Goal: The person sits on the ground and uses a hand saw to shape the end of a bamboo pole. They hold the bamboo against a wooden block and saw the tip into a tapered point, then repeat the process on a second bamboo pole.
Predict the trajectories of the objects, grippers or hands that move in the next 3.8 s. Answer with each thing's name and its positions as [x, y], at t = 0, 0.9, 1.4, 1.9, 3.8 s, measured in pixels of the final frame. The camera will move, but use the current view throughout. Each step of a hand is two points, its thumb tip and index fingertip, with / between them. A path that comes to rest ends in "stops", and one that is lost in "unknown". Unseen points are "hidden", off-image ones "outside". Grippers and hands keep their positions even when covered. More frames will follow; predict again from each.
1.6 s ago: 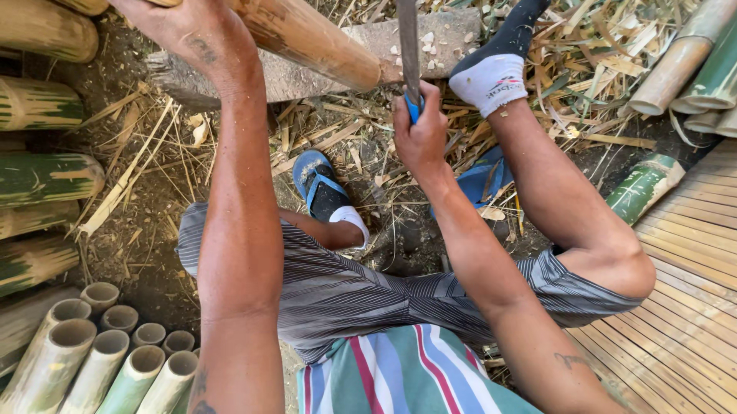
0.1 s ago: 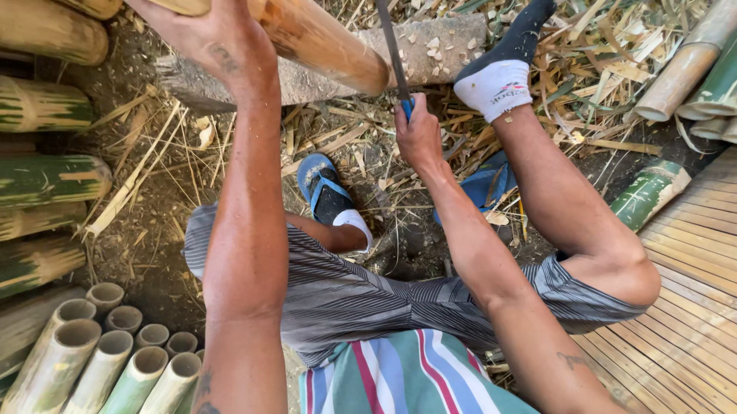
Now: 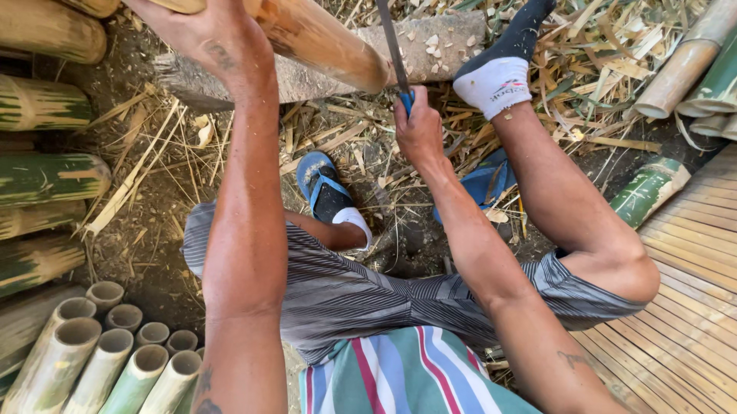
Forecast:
machete with blue handle: [394, 48] [401, 58] [394, 60] [412, 59] [395, 63]
right hand: [397, 102]/[407, 96] [403, 104]/[411, 103] [400, 114]/[409, 112] [407, 111]/[418, 102] [402, 125]/[410, 126]

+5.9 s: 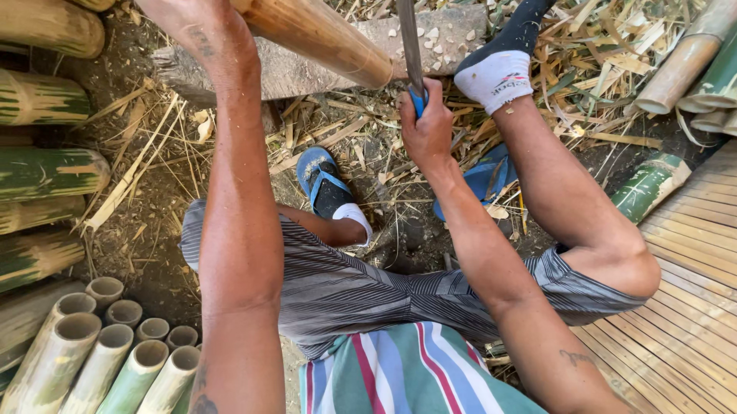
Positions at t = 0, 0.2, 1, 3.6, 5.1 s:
machete with blue handle: [411, 48] [403, 55] [391, 53] [400, 54] [404, 50]
right hand: [403, 97]/[414, 92] [405, 110]/[413, 111] [396, 100]/[407, 95] [399, 108]/[407, 106] [405, 100]/[415, 96]

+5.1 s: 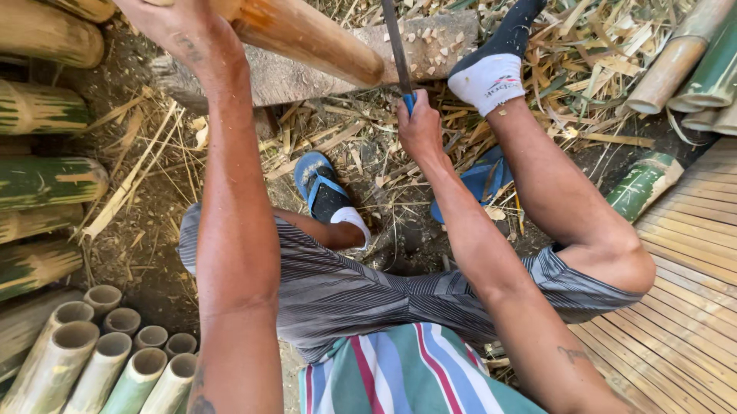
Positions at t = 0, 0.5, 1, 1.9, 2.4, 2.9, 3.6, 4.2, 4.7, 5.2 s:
right hand: [401, 100]/[411, 97] [394, 97]/[403, 93] [395, 109]/[404, 107] [399, 106]/[409, 102] [396, 115]/[404, 114] [398, 106]/[406, 104] [397, 117]/[406, 115] [393, 96]/[405, 90] [403, 110]/[411, 108] [401, 108]/[410, 107]

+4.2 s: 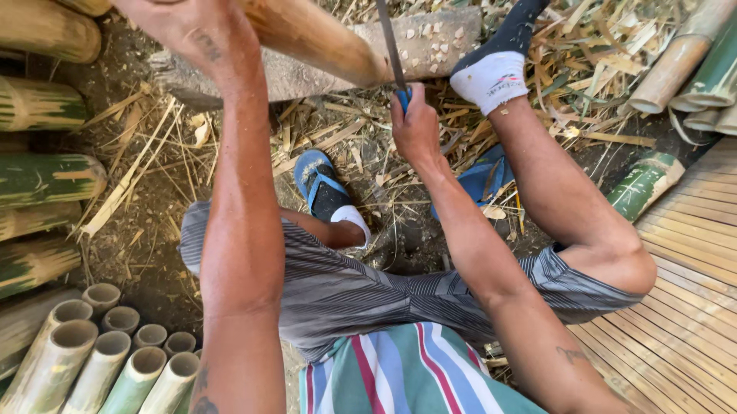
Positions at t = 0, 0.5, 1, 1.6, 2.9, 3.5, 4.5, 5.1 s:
machete with blue handle: [393, 48] [400, 53] [396, 55] [393, 54] [393, 50] [406, 50] [411, 49] [394, 47]
right hand: [396, 94]/[408, 88] [406, 109]/[414, 107] [404, 107]/[413, 106] [399, 119]/[407, 118] [400, 118]/[408, 117] [401, 102]/[410, 99] [406, 100]/[418, 95] [397, 100]/[408, 94]

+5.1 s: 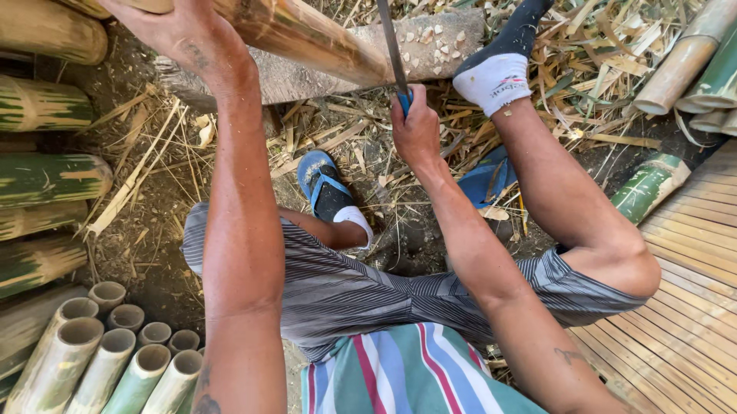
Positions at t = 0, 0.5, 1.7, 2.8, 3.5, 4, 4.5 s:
machete with blue handle: [394, 48] [392, 56] [391, 63] [195, 377] [204, 384] [202, 387] [100, 344]
tan shaved bamboo pole: [263, 17] [265, 17] [257, 29] outside outside outside outside
left hand: outside outside [294, 22]/[213, 10] [212, 354]/[218, 348] [213, 369]/[230, 368] [228, 367]/[238, 396] [167, 312]/[140, 317]
right hand: [397, 101]/[408, 95] [397, 118]/[406, 118] [397, 129]/[405, 132] [227, 363]/[221, 338] [231, 376]/[231, 353] [233, 379]/[227, 357] [214, 355]/[213, 322]

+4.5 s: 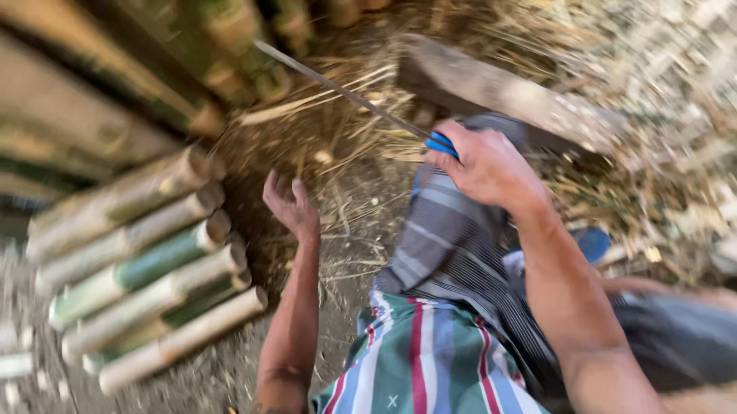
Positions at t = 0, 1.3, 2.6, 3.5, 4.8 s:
machete with blue handle: [368, 105] [543, 162] [597, 179] [567, 141] outside
tan bamboo pole with grey band: outside outside outside [622, 27] [694, 25]
left hand: [296, 184]/[274, 176] [705, 257]/[693, 242] [724, 42]/outside [577, 35]/outside [694, 39]/outside
right hand: [426, 158]/[435, 139] [526, 214]/[525, 212] [570, 201]/[563, 207] [540, 188]/[544, 189] [729, 129]/outside

